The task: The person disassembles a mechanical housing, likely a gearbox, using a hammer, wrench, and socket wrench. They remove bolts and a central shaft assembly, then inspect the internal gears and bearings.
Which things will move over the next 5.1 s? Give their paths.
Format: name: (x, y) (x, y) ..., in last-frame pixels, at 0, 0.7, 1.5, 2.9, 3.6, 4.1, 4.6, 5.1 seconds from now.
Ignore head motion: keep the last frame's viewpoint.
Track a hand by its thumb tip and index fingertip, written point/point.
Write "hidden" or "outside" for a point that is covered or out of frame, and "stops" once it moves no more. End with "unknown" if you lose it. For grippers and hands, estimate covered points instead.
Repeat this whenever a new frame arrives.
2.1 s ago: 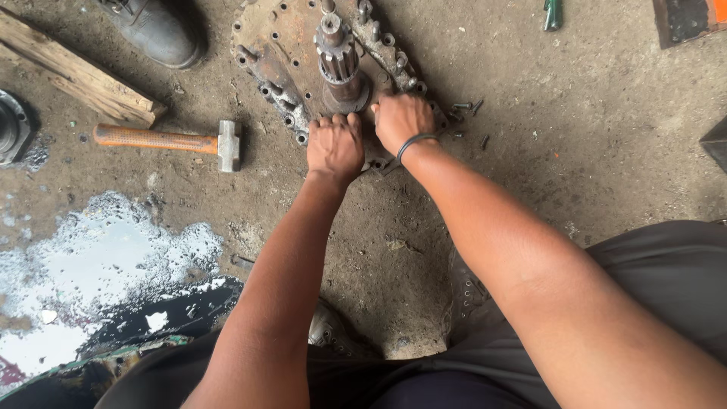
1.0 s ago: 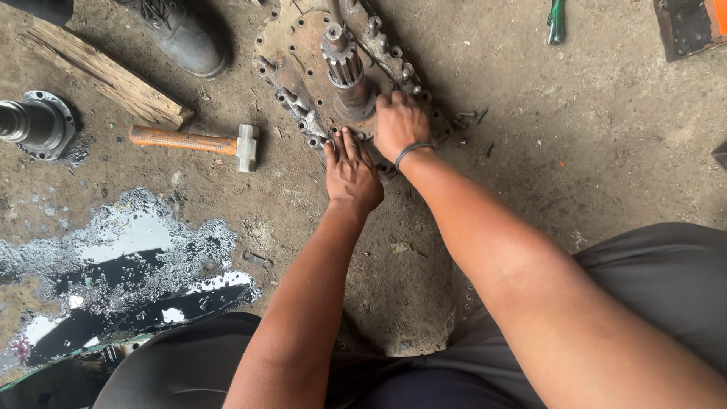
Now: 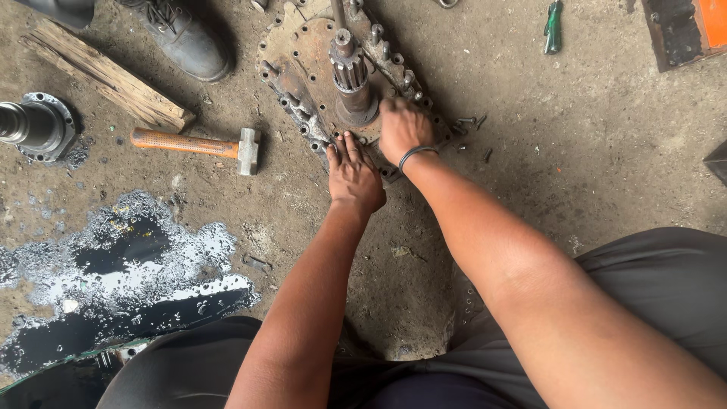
right hand: (395, 120)/(391, 105) (390, 120)/(390, 99) (388, 122)/(399, 113) (384, 120)/(394, 119) (384, 122)/(392, 118) (382, 123)/(393, 112) (385, 121)/(392, 116) (441, 111)/(452, 109)

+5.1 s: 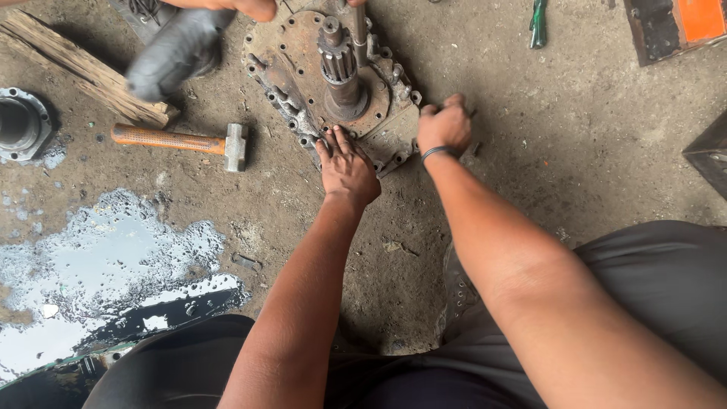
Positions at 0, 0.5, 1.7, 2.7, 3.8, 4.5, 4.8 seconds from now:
right hand: (434, 107)/(445, 105) (382, 98)/(388, 86) (383, 91)/(390, 77) (381, 90)/(387, 81) (383, 89)/(390, 76) stops

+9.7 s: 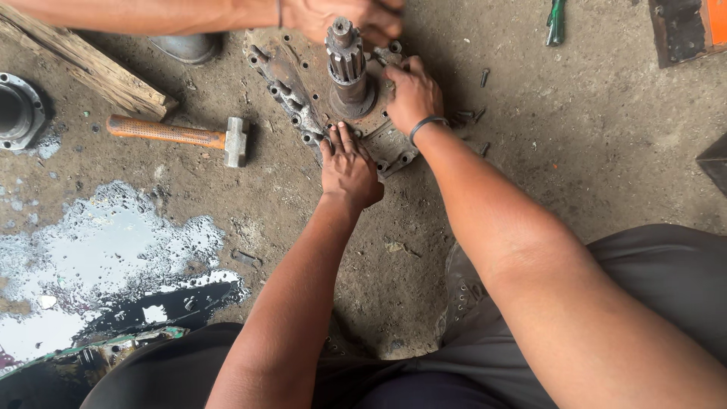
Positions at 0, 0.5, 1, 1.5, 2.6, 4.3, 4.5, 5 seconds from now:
long steel socket wrench: hidden hidden hidden hidden hidden outside outside (366, 84)
left hand: (373, 164)/(351, 126) (374, 164)/(350, 130) (372, 168)/(350, 129) (370, 171)/(350, 130) (365, 150)/(347, 131) (351, 132)/(338, 123) (348, 137)/(334, 124) (361, 126)/(362, 115)
right hand: (392, 93)/(386, 74) (385, 89)/(395, 70) (395, 91)/(395, 85) (388, 83)/(382, 68) (482, 88)/(491, 89) outside outside (349, 87)/(356, 74)

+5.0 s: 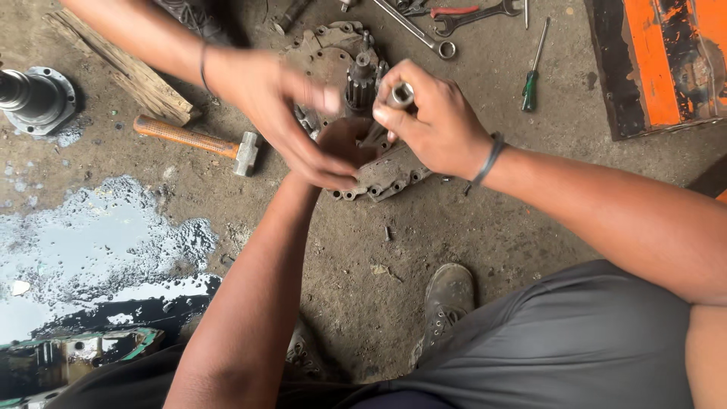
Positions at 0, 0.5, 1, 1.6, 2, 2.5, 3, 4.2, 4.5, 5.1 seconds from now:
long steel socket wrench: (389, 111) (384, 109) (383, 104) (383, 104) (383, 101) (373, 109) (381, 100) (377, 99) (374, 110) (377, 102)
left hand: (374, 148)/(376, 139) (381, 141)/(374, 134) (376, 144)/(372, 134) (376, 145)/(371, 139) (378, 142)/(374, 135) (376, 141)/(378, 124) (378, 134)/(376, 127) (381, 126)/(368, 126) (377, 132)/(369, 120) (381, 127)/(370, 122)
right hand: (378, 108)/(385, 99) (368, 113)/(378, 104) (368, 105)/(379, 96) (367, 106)/(379, 98) (370, 103)/(377, 91) (344, 93)/(357, 100) (357, 104)/(399, 96) (364, 108)/(397, 89) (370, 124)/(391, 96) (368, 112)/(402, 96)

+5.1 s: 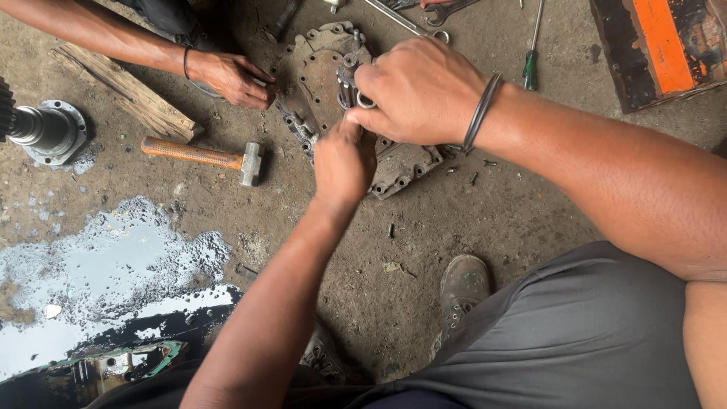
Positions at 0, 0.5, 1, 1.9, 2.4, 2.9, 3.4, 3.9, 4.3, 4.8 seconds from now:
long steel socket wrench: (365, 105) (368, 103) (362, 86) (359, 89) (361, 87) (353, 88) (352, 102) (360, 135) stops
left hand: (374, 129)/(362, 124) (368, 139)/(365, 130) (368, 132)/(364, 122) (377, 135)/(368, 131) (376, 133)/(366, 127) (370, 133)/(367, 128) (373, 134)/(369, 126) (373, 136)/(372, 129) (374, 140)/(371, 139) (382, 139)/(378, 132)
right hand: (354, 118)/(388, 95) (333, 83)/(344, 89) (321, 60)/(347, 83) (312, 89)/(349, 103) (313, 72)/(355, 94) (300, 78)/(351, 97) (307, 103)/(357, 110) (315, 125)/(358, 124) (320, 120)/(361, 118) (331, 122)/(363, 120)

